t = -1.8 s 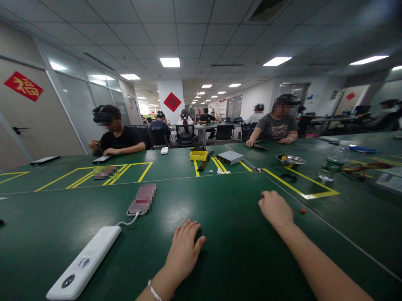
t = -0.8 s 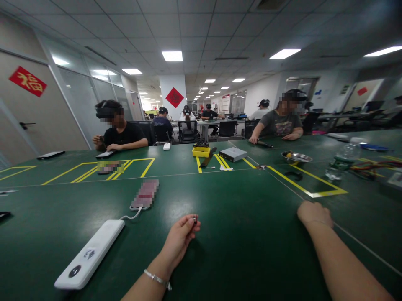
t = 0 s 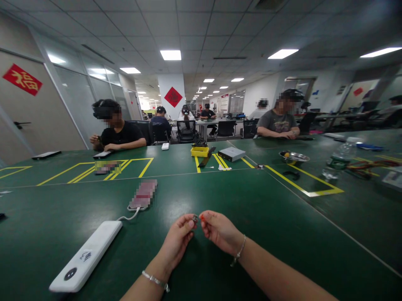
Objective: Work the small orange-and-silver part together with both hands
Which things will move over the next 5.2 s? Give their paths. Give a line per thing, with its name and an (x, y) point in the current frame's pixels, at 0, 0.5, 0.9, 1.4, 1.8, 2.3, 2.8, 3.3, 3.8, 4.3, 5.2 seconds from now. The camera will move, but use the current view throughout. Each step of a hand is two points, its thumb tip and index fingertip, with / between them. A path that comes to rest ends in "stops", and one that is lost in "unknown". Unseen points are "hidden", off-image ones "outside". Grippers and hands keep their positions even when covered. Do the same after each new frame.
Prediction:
small orange plastic piece: (202, 217) (204, 221) (205, 219) (204, 220) (201, 219) (201, 220) (201, 218) (201, 220) hidden hidden (305, 210)
small silver metal piece: (195, 219) (196, 220) (196, 221) (198, 221) (198, 223) (198, 222) (197, 222) (198, 225) hidden hidden (316, 213)
left hand: (195, 222)/(195, 218) (195, 226)/(196, 220) (195, 220)/(198, 228) (198, 227)/(196, 221) (198, 227)/(198, 223) (198, 228)/(198, 224) (198, 226)/(197, 223) (198, 228)/(197, 227) (189, 225)/(186, 211) (190, 230)/(189, 219) (196, 236)/(198, 219)
right hand: (204, 214)/(201, 218) (206, 220)/(202, 218) (206, 222)/(204, 217) (204, 222)/(204, 219) (204, 220)/(198, 218) (205, 222)/(201, 218) (204, 222)/(199, 218) (202, 225)/(198, 220) (256, 188)/(257, 188) (303, 204)/(310, 208) (201, 243)/(193, 224)

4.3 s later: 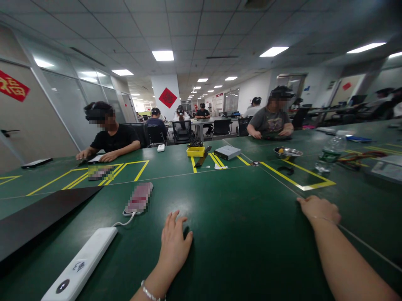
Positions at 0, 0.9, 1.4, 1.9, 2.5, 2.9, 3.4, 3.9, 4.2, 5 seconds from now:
small orange plastic piece: hidden (298, 203) (298, 203) (298, 203) (298, 203) (298, 203) (266, 209) (227, 217) (198, 222) (199, 225)
small silver metal piece: hidden (309, 207) hidden hidden hidden (199, 228) (198, 228) (197, 227) (196, 225) (194, 228)
left hand: (187, 231)/(186, 220) (193, 236)/(195, 219) (196, 237)/(195, 218) (197, 237)/(196, 220) (204, 238)/(199, 221) (198, 232)/(199, 225) (192, 225)/(194, 219) (198, 231)/(198, 230) (196, 228)/(198, 227) (191, 232)/(195, 228)
right hand: (298, 198)/(304, 202) (198, 243)/(190, 225) (286, 194)/(295, 193) (300, 200)/(297, 199) (221, 213)/(218, 211) (230, 204)/(229, 195) (293, 202)/(291, 205) (213, 216)/(212, 213) (202, 221)/(201, 219) (202, 221)/(203, 222)

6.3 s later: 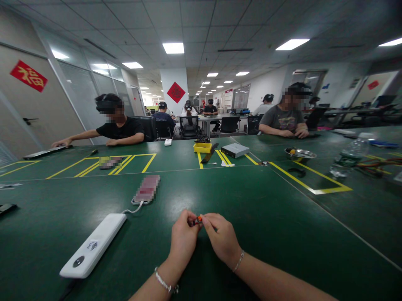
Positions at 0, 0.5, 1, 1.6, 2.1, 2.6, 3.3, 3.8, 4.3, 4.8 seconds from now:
small orange plastic piece: (200, 219) (201, 217) (291, 186) (316, 200) (316, 205) (316, 205) (316, 205) (316, 205) hidden hidden
small silver metal piece: (197, 222) (198, 220) hidden hidden (319, 210) hidden hidden (205, 220) (200, 217) (195, 215)
left hand: (199, 222)/(196, 222) (197, 224)/(198, 218) (192, 220)/(188, 206) (194, 226)/(194, 213) (198, 230)/(200, 214) (199, 230)/(202, 218) (199, 231)/(202, 218) (206, 230)/(206, 220) (197, 216)/(200, 217) (197, 219)/(197, 213)
right hand: (206, 220)/(199, 222) (203, 223)/(200, 218) (285, 188)/(285, 187) (307, 202)/(311, 201) (205, 239)/(197, 222) (308, 201)/(317, 200) (312, 202)/(311, 202) (207, 220)/(206, 219) (288, 197)/(289, 192) (294, 200)/(291, 201)

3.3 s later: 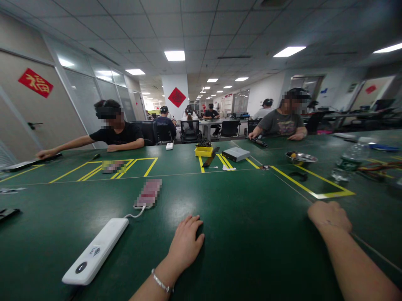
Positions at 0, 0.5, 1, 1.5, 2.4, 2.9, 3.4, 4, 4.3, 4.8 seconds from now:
small orange plastic piece: (318, 210) (318, 210) hidden hidden (213, 222) (210, 221) (209, 220) stops
small silver metal piece: hidden (208, 224) (203, 222) (198, 220) (202, 222) stops
left hand: (201, 236)/(204, 223) (208, 235)/(208, 225) (200, 221)/(202, 222) (199, 224)/(199, 218) (202, 227)/(202, 223) (201, 227)/(202, 223) (200, 221)/(202, 230) (201, 226)/(202, 221) stops
right hand: (315, 207)/(314, 206) (209, 225)/(209, 224) (290, 202)/(292, 196) (296, 205)/(293, 205) (210, 215)/(211, 223) (211, 219)/(209, 220) (210, 223)/(210, 219) (210, 217)/(210, 220) (210, 216)/(207, 221) (212, 217)/(205, 221)

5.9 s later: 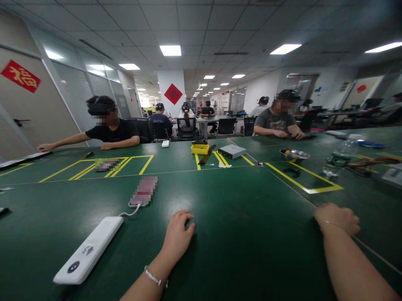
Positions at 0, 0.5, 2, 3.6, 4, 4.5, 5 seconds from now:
small orange plastic piece: hidden (332, 214) hidden hidden hidden (215, 213) (211, 219)
small silver metal piece: hidden (331, 217) hidden (198, 218) (198, 221) (199, 219) (201, 223)
left hand: (191, 224)/(193, 219) (192, 224)/(191, 210) (197, 231)/(198, 218) (199, 221)/(200, 221) (202, 227)/(199, 225) (199, 223)/(201, 217) (202, 227)/(203, 222)
right hand: (320, 209)/(319, 208) (247, 194)/(247, 182) unknown

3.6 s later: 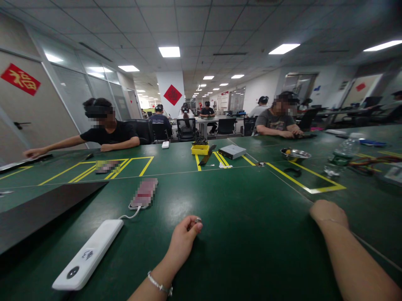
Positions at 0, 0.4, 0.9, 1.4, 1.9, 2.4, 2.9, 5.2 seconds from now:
small silver metal piece: (199, 220) (199, 223) (200, 221) (202, 225) (206, 225) (203, 225) (212, 213) hidden
left hand: (200, 224)/(201, 223) (203, 229)/(200, 227) (200, 226)/(202, 219) (203, 229)/(204, 224) (205, 228)/(205, 227) (203, 228)/(202, 226) (203, 230)/(200, 216) (206, 239)/(206, 221)

